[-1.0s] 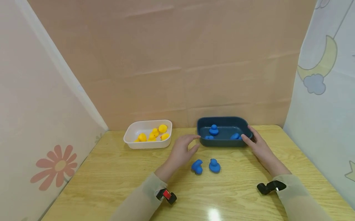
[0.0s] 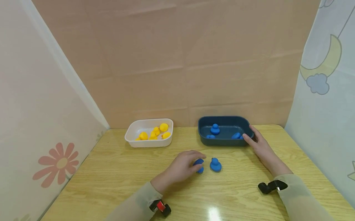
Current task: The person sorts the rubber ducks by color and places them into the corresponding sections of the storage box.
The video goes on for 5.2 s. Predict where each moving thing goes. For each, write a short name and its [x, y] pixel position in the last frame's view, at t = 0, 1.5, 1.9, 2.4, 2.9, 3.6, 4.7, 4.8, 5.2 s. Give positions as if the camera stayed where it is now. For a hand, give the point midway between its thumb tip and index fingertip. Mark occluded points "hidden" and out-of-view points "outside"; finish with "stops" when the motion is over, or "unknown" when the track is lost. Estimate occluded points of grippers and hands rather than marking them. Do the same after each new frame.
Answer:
blue rubber duck: [199, 166] [193, 161] [193, 161] [193, 162] [194, 161] [194, 157] [207, 136] [209, 134] [213, 131]
left hand: [207, 163] [200, 156] [202, 161] [199, 164] [200, 163] [200, 159] [212, 137] [214, 135] [218, 132]

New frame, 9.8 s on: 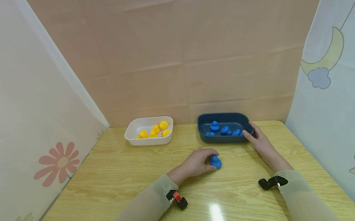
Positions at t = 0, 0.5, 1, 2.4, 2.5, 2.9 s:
blue rubber duck: [216, 162] [216, 162] [216, 163] [209, 132] [209, 128] [209, 125]
left hand: [221, 164] [222, 163] [222, 164] [215, 133] [214, 128] [214, 124]

